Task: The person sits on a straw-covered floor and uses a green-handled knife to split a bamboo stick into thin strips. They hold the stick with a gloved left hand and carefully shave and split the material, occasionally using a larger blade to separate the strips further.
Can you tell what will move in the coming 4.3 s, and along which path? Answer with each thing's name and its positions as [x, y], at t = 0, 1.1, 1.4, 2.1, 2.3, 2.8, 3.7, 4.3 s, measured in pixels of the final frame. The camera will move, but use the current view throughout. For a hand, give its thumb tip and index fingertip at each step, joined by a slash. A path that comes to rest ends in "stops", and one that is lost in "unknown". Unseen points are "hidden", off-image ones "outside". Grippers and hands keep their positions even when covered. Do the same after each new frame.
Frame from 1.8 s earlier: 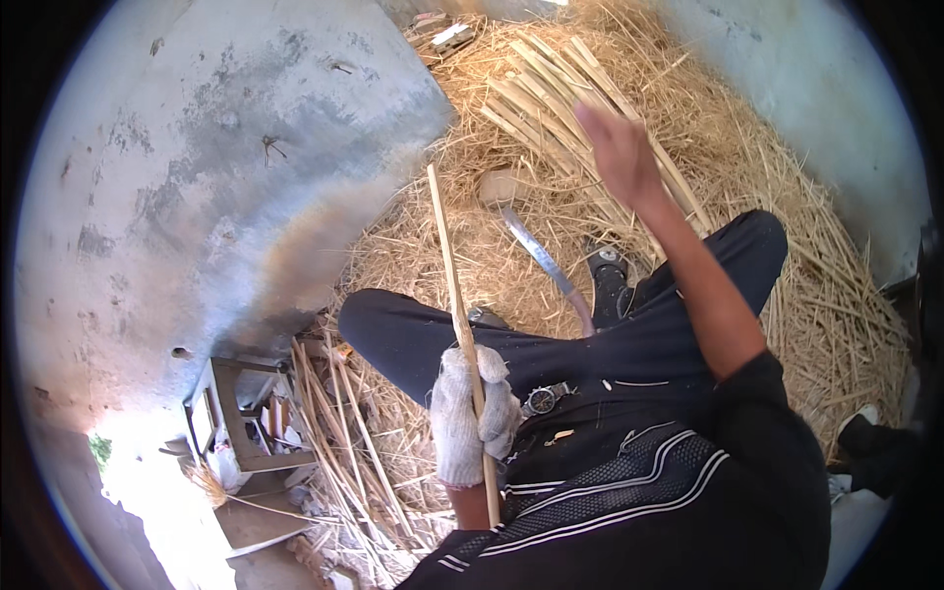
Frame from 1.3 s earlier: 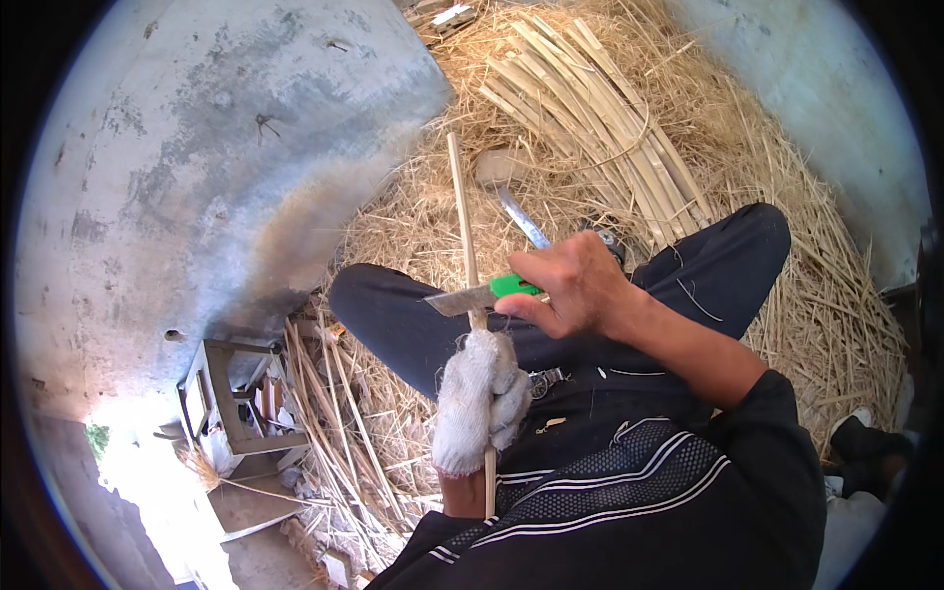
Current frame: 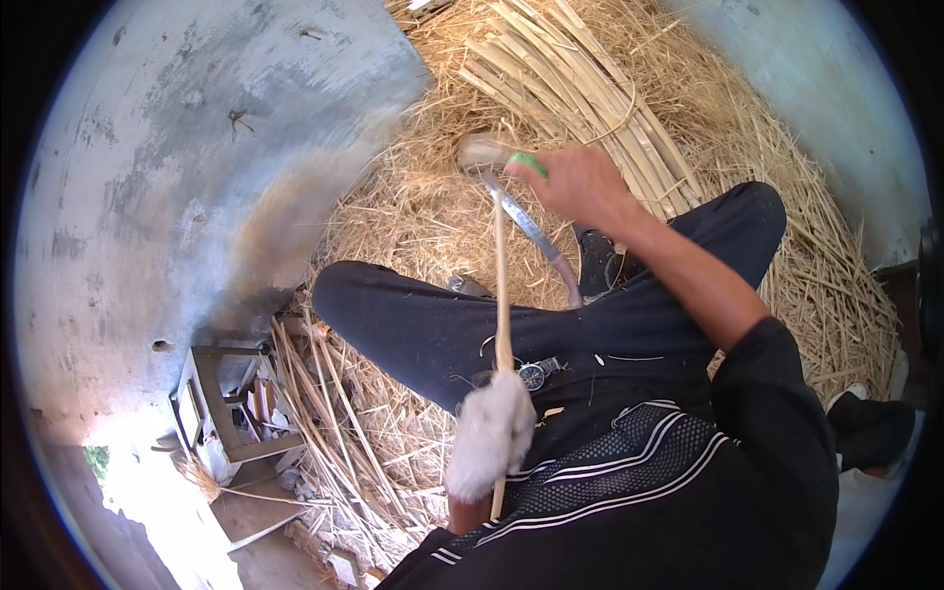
bamboo stick: [503, 351] [477, 346] [475, 346] [518, 348] [507, 351] [495, 336] [494, 337] [474, 334]
green-handled utility knife: [528, 164] [509, 310] [496, 196] [537, 223] [593, 159] [540, 243] [515, 218] [494, 258]
left hand: [509, 371]/[511, 419] [498, 390]/[499, 372] [496, 369]/[504, 399] [535, 403]/[532, 391] [522, 386]/[529, 410] [462, 350]/[512, 408] [480, 345]/[512, 357] [465, 347]/[497, 351]
right hand: [522, 171]/[561, 186] [500, 333]/[538, 304] [495, 228]/[528, 221] [531, 235]/[560, 237] [563, 147]/[588, 177] [502, 275]/[504, 270] [497, 242]/[525, 237] [478, 277]/[508, 258]

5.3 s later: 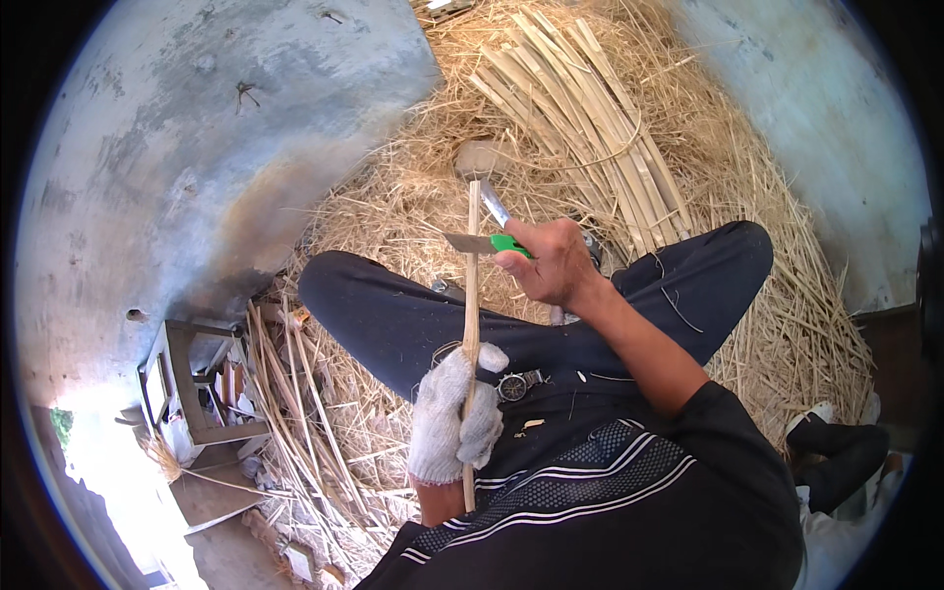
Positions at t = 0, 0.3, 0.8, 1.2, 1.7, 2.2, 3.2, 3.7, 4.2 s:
bamboo stick: [470, 342] [508, 355] [465, 347] [471, 354] [437, 356] [459, 363] [453, 332] [483, 337] [436, 325]
green-handled utility knife: [507, 245] [541, 152] [519, 273] [503, 271] [529, 104] [501, 242] [528, 235] [514, 240] [566, 225]
left hand: [446, 351]/[490, 358] [480, 370]/[515, 378] [474, 372]/[488, 350] [470, 380]/[490, 356] [430, 393]/[468, 364] [444, 382]/[490, 368] [460, 348]/[468, 322] [474, 357]/[512, 344] [437, 339]/[430, 317]
right hand: [485, 266]/[512, 256] [523, 157]/[542, 185] [521, 295]/[531, 284] [478, 297]/[519, 274] [534, 104]/[559, 160] [476, 258]/[505, 248] [521, 247]/[524, 267] [472, 270]/[457, 284] [551, 221]/[491, 234]

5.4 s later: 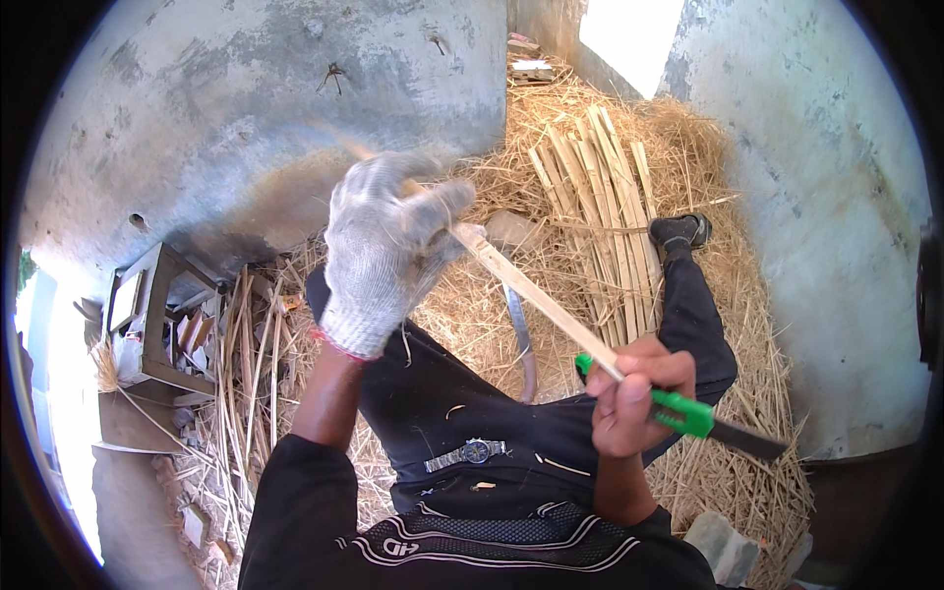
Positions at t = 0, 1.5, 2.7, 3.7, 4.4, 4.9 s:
bamboo stick: [472, 239] [426, 268] [424, 270] [470, 195] [481, 184] [486, 206]
green-handled utility knife: [676, 410] [416, 361] [427, 296] [470, 230] [474, 213] [448, 234]
left hand: [460, 236]/[456, 190] [381, 325]/[357, 313] [387, 299]/[383, 291] [439, 197]/[433, 184] [445, 170]/[440, 165] [448, 206]/[443, 196]
right hand: [625, 378]/[627, 361] [430, 374]/[433, 352] [425, 304]/[431, 300] [471, 244]/[478, 241] [472, 211]/[470, 220] [471, 263]/[477, 248]

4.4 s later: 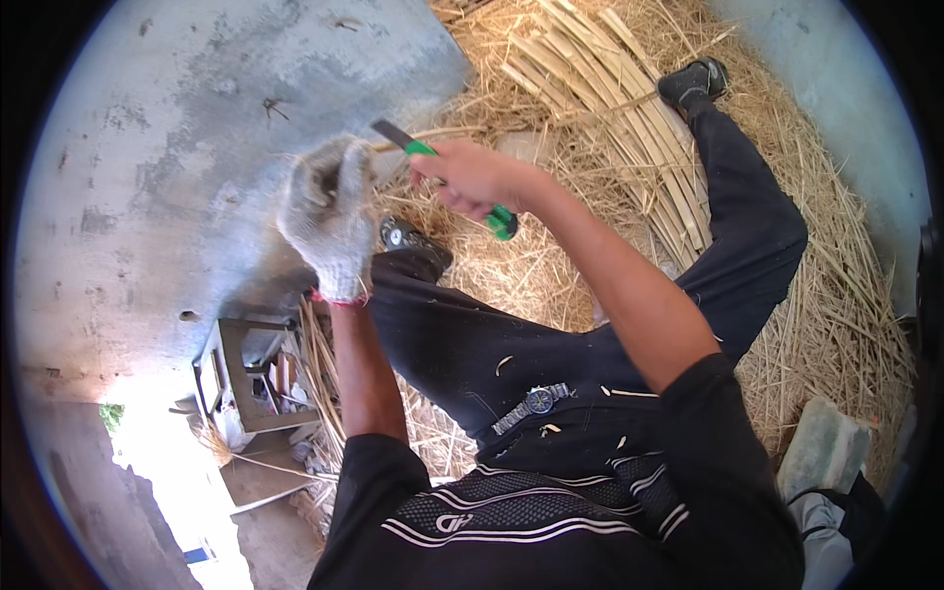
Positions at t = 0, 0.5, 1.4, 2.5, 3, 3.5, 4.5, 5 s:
bamboo stick: [398, 145] [408, 164] [370, 154] [347, 132] [343, 142] [333, 144] [334, 135] [343, 123]
green-handled utility knife: [435, 165] [409, 203] [523, 218] [546, 292] stops
long machete-like knife: [545, 248] [545, 248] [545, 248] [523, 151] [413, 216] [412, 215] [414, 209] [399, 192]
left hand: [354, 154]/[347, 152] [370, 187]/[358, 182] [322, 159]/[313, 157] [313, 140]/[308, 132] [308, 149]/[304, 141] [303, 149]/[299, 140] [297, 133]/[296, 129] [297, 114]/[296, 110]
right hand: [423, 168]/[431, 175] [432, 224]/[433, 206] [502, 211]/[505, 222] [588, 226]/[601, 212] [468, 285]/[501, 272] [460, 278]/[491, 280] [461, 254]/[484, 270] [450, 244]/[484, 247]

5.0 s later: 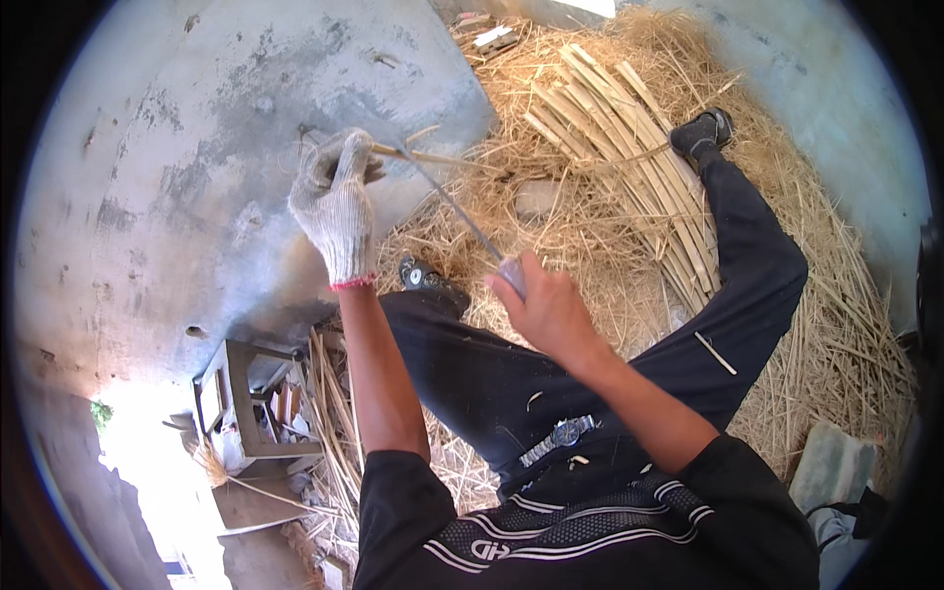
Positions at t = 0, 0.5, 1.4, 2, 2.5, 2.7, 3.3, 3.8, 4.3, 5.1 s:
bamboo stick: [401, 153] [403, 148] [414, 145] [411, 146] [416, 122] [376, 87] [459, 81] [455, 59] [449, 88] [440, 77]
long machete-like knife: [466, 221] [450, 201] [480, 207] [480, 173] [598, 207] [615, 181] [533, 184] [570, 162] [537, 177] [544, 162]
left hand: [358, 137]/[355, 133] [356, 130]/[356, 127] [367, 120]/[371, 121] [362, 113]/[363, 116] [357, 79]/[366, 78] [243, 23]/[262, 17] [374, 5]/[375, 4] outside [373, 3]/[376, 6] outside
right hand: [494, 277]/[523, 283] [481, 276]/[511, 267] [496, 252]/[527, 255] [495, 246]/[517, 244] [601, 227]/[609, 254] [618, 222]/[622, 245] [557, 279]/[593, 265] [616, 226]/[595, 267] [565, 226]/[566, 271] [573, 197]/[565, 242]

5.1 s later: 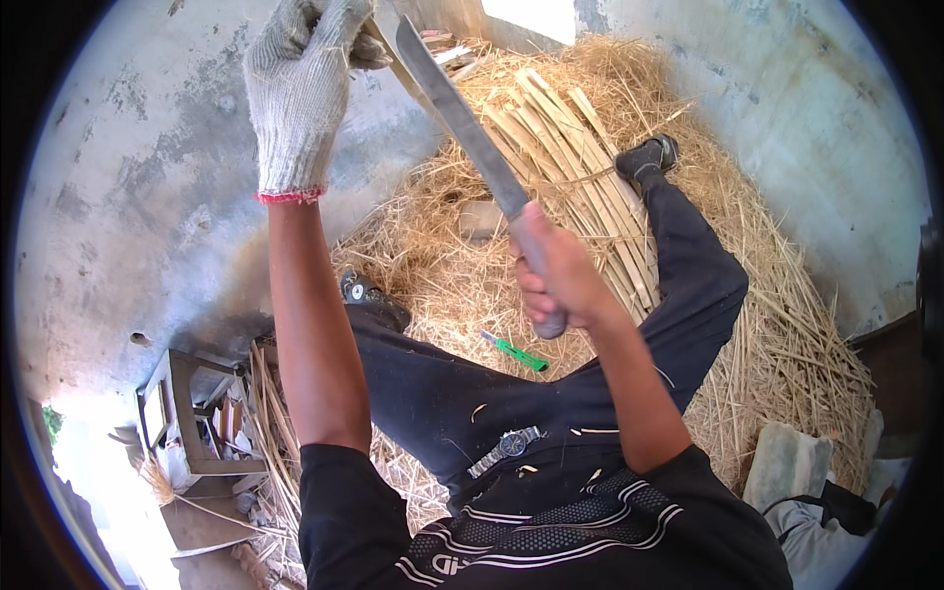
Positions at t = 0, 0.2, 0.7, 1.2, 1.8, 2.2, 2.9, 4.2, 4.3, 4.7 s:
bamboo stick: [413, 88] [434, 80] [455, 79] [456, 94] [450, 103] [418, 102] [458, 78] [466, 73] [467, 73] [447, 84]
long machete-like knife: [499, 177] [526, 163] [571, 294] [534, 178] [494, 204] [511, 198] [543, 198] [508, 194] [510, 185] [497, 184]
left hand: outside/[365, 3] outside outside outside/[409, 2] outside/[393, 17] outside/[355, 25] outside outside outside outside
right hand: [523, 211]/[514, 254] [551, 202]/[549, 253] [570, 293]/[579, 314] [526, 257]/[545, 268] [496, 260]/[521, 259] [532, 229]/[521, 270] [559, 232]/[550, 276] [506, 272]/[526, 278] [508, 259]/[528, 270] [504, 250]/[524, 257]

